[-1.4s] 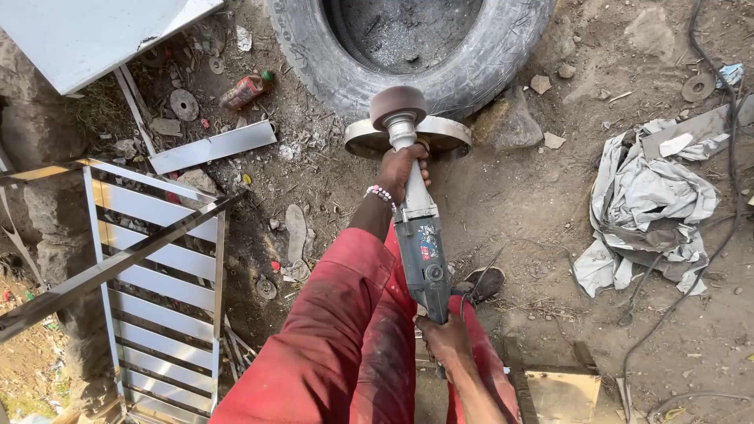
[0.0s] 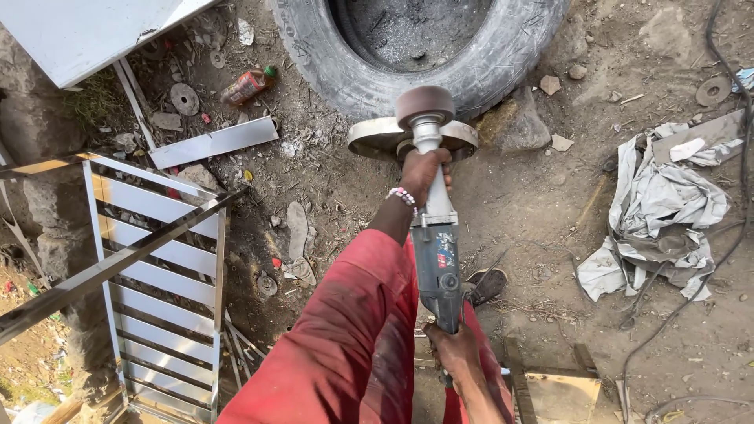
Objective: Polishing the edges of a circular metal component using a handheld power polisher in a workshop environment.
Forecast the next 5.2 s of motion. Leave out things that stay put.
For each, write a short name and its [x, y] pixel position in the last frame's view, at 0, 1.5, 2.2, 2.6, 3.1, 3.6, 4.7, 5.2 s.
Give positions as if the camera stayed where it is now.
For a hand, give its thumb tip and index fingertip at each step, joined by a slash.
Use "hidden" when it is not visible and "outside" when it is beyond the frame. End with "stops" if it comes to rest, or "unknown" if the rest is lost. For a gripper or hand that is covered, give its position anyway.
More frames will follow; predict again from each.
handheld power polisher: [435, 224] [402, 230] [450, 225] [419, 219] [479, 233] [432, 230] [464, 219] [452, 212]
left hand: [452, 159]/[447, 161] [413, 163]/[407, 161] [474, 159]/[467, 159] [431, 153]/[426, 155] [503, 173]/[498, 176] [452, 163]/[443, 161] [484, 151]/[475, 151] [455, 138]/[448, 142]
right hand: [426, 328]/[432, 326] [401, 324]/[405, 323] [431, 335]/[439, 338] [416, 331]/[421, 335] [442, 329]/[449, 340] [417, 331]/[422, 335] [450, 329]/[453, 331] [468, 326]/[474, 320]

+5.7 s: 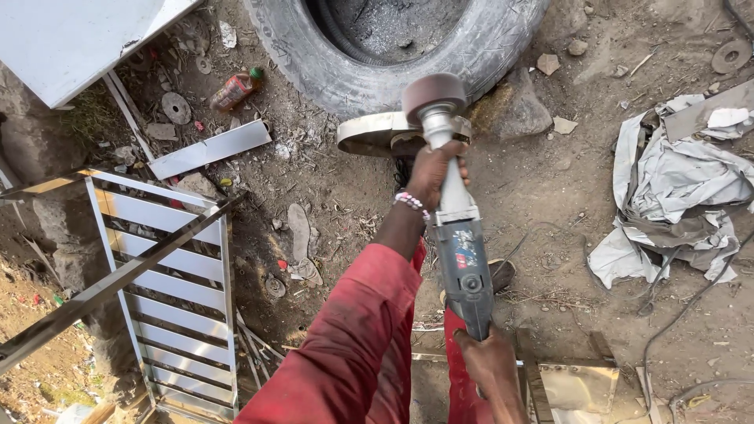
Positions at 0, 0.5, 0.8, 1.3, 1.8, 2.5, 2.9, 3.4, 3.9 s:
handheld power polisher: [457, 219] [470, 237] [418, 232] [472, 232] [407, 229] [402, 223] [427, 229] [412, 221] [433, 217]
left hand: [469, 149]/[464, 150] [491, 168]/[483, 169] [426, 161]/[416, 163] [492, 164]/[480, 161] [412, 158]/[405, 162] [403, 156]/[399, 158] [432, 159]/[422, 158] [414, 154]/[403, 156] [440, 146]/[432, 149]
right hand: [458, 335]/[464, 341] [452, 340]/[458, 348] [425, 335]/[428, 328] [454, 335]/[459, 343] [422, 338]/[426, 330] [420, 333]/[426, 325] [439, 339]/[442, 337] [427, 331]/[429, 331] [440, 333]/[441, 330]

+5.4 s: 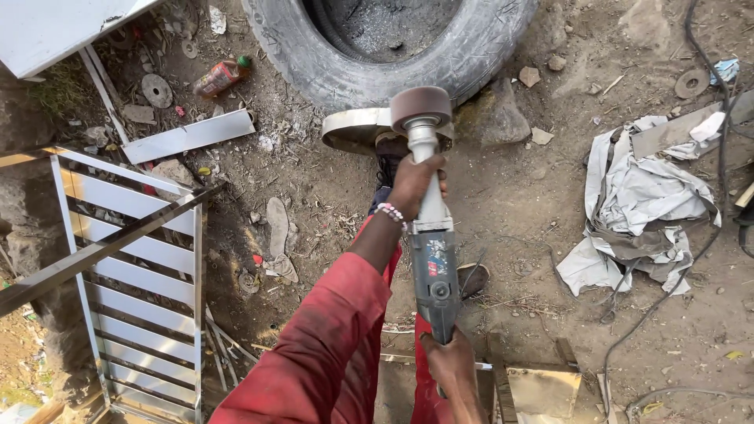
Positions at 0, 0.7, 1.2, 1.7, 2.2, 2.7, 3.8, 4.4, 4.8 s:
handheld power polisher: [432, 230] [471, 219] [414, 215] [454, 223] [411, 219] [439, 225] [435, 228] [377, 216] [378, 217]
left hand: [446, 161]/[439, 160] [488, 155]/[479, 155] [419, 143]/[408, 145] [472, 159]/[460, 155] [419, 147]/[408, 149] [458, 156]/[446, 155] [451, 156]/[439, 154] [378, 145]/[373, 147] [380, 144]/[375, 149]
right hand: [425, 339]/[427, 336] [456, 323]/[457, 325] [426, 325]/[431, 311] [438, 329]/[444, 334] [415, 325]/[417, 314] [426, 329]/[428, 326] [426, 339]/[428, 340] [395, 324]/[399, 317] [396, 325]/[399, 318]

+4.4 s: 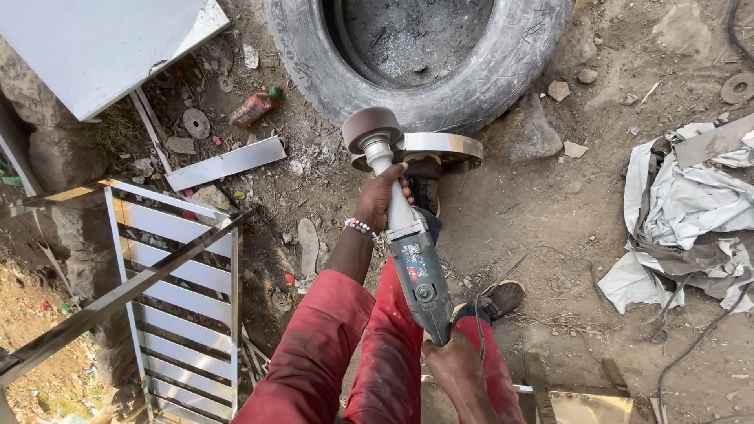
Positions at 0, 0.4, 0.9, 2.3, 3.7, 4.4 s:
handheld power polisher: [408, 237] [408, 238] [481, 247] [412, 312] [457, 261] [462, 258]
round shiny metal pan: [418, 152] [418, 152] [418, 152] [443, 153] [433, 149] [433, 149]
left hand: [407, 168]/[401, 170] [409, 167]/[403, 171] [508, 179]/[494, 182] [388, 239]/[383, 246] [480, 192]/[476, 191] [487, 191]/[476, 187]
right hand: [430, 345]/[433, 338] [431, 347]/[433, 339] [454, 350]/[464, 358] [423, 155]/[423, 155] [436, 373]/[456, 364] [439, 367]/[458, 358]

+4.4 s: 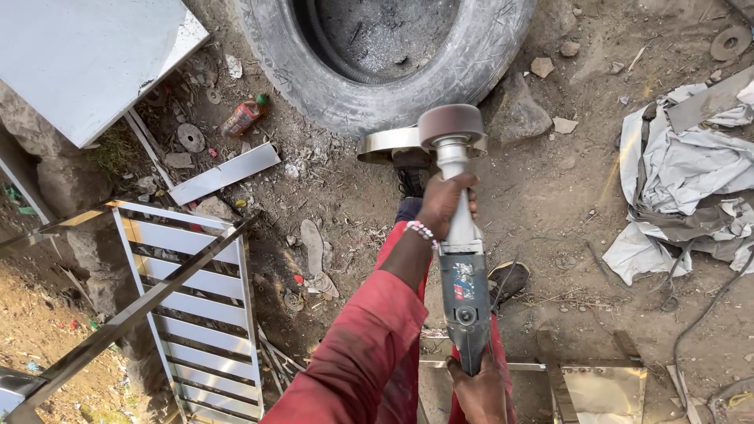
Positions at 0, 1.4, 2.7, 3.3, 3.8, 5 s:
handheld power polisher: [462, 251] [432, 236] [413, 247] [444, 257] [444, 258] [448, 246]
left hand: [479, 183]/[469, 179] [431, 159]/[428, 163] [415, 180]/[408, 181] [461, 188]/[452, 184] [463, 190]/[452, 184] [465, 176]/[454, 174]
right hand: [448, 359]/[468, 348] [453, 361]/[466, 350] [428, 351]/[445, 335] [436, 363]/[447, 345] [433, 360]/[442, 350] [443, 349]/[451, 335]

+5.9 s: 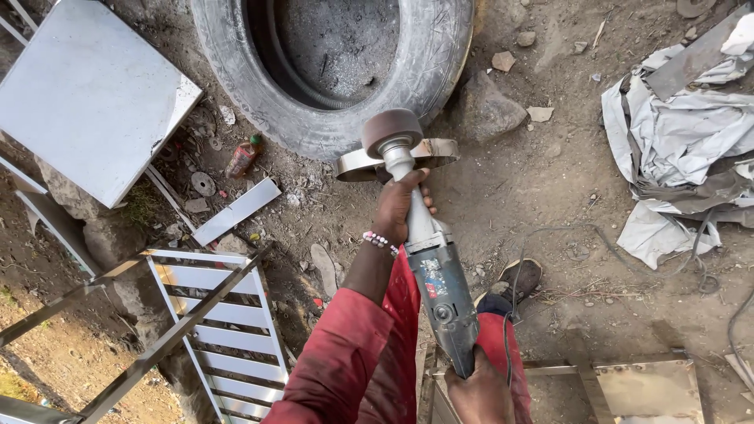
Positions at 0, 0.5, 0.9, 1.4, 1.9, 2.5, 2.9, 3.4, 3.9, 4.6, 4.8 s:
handheld power polisher: [429, 247] [451, 256] [410, 256] [478, 251] [477, 251] [451, 249] [474, 252] [444, 256] [461, 249] [400, 256] [380, 266]
left hand: [430, 172]/[426, 176] [453, 181]/[451, 181] [399, 185]/[390, 190] [489, 184]/[482, 189] [486, 184]/[481, 189] [456, 180]/[449, 180] [480, 183]/[472, 183] [444, 185]/[434, 183] [466, 180]/[456, 176] [392, 189]/[383, 192] [360, 209]/[356, 212]
right hand: [450, 370]/[464, 352] [465, 378]/[478, 366] [444, 369]/[452, 356] [476, 364]/[485, 352] [475, 359]/[482, 349] [458, 356]/[468, 342] [479, 355]/[484, 343] [461, 358]/[465, 347] [463, 351]/[474, 337] [438, 358]/[439, 344] [426, 364]/[440, 351]

